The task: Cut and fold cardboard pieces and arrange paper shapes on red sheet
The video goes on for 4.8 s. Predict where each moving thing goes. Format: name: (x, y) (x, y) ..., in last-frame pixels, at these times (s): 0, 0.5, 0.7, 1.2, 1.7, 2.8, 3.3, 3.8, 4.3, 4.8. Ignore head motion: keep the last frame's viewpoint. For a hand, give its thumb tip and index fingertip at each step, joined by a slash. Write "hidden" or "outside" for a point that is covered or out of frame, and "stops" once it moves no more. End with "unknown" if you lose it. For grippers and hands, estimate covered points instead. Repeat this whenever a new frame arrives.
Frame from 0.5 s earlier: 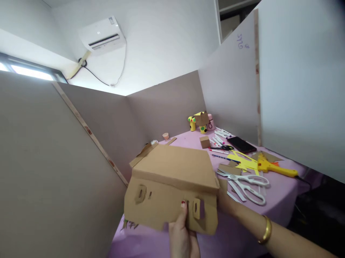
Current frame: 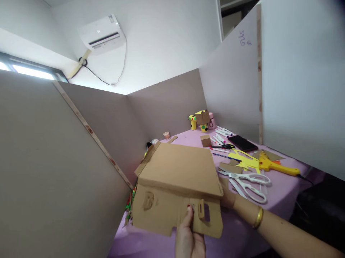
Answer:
large flattened cardboard box: (177, 185) (183, 193) (181, 188) (163, 169) (167, 176) (179, 184) (183, 184) (184, 184) (191, 188) (191, 193)
small cardboard rectangle with white back: hidden hidden hidden hidden hidden (189, 186) (189, 186) (183, 188) (195, 191) (193, 197)
left hand: (191, 207)/(188, 202) (179, 217)/(177, 211) (175, 208)/(170, 200) (162, 184)/(155, 174) (165, 188)/(156, 181) (185, 196)/(175, 189) (182, 198)/(171, 188) (178, 201)/(168, 190) (191, 205)/(176, 194) (191, 209)/(181, 203)

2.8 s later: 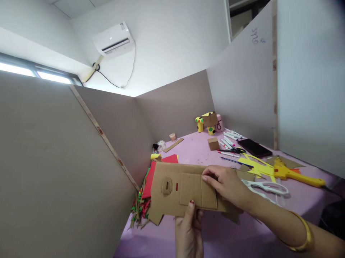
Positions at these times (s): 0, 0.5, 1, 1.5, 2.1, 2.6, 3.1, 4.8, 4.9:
large flattened cardboard box: (186, 188) (191, 187) (191, 187) (199, 193) (199, 198) (201, 197) (202, 196) (200, 199) (199, 198)
small cardboard rectangle with white back: (197, 191) (196, 190) (190, 192) (203, 196) (201, 202) (201, 203) (201, 205) (198, 207) (198, 206)
left hand: (193, 201)/(182, 192) (190, 202)/(178, 191) (185, 205)/(175, 193) (199, 210)/(183, 198) (199, 214)/(188, 207) unknown
right hand: (205, 176)/(204, 180) (209, 175)/(207, 177) (218, 232)/(218, 229) (219, 206)/(219, 208) unknown

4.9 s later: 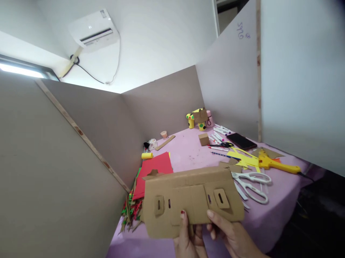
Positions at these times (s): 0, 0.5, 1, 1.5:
large flattened cardboard box: (190, 196) (185, 195) (180, 185) (191, 192)
small cardboard rectangle with white back: (189, 204) (187, 204) (180, 202) (179, 210)
left hand: (187, 212)/(181, 205) (191, 211)/(196, 212) (178, 208)/(163, 196) (173, 216)/(170, 205)
right hand: (208, 211)/(209, 231) (207, 210)/(207, 232) (243, 205)/(247, 216) (255, 179)/(250, 174)

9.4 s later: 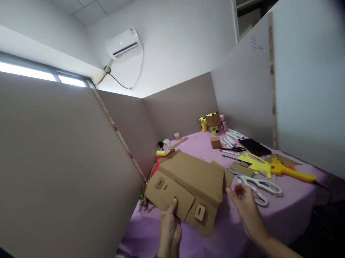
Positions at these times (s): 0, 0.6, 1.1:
large flattened cardboard box: (186, 185) (189, 179) (162, 167)
small cardboard rectangle with white back: (178, 199) (184, 197) (229, 167)
left hand: (176, 199)/(170, 191) (176, 200)/(174, 193) (150, 174)/(151, 166)

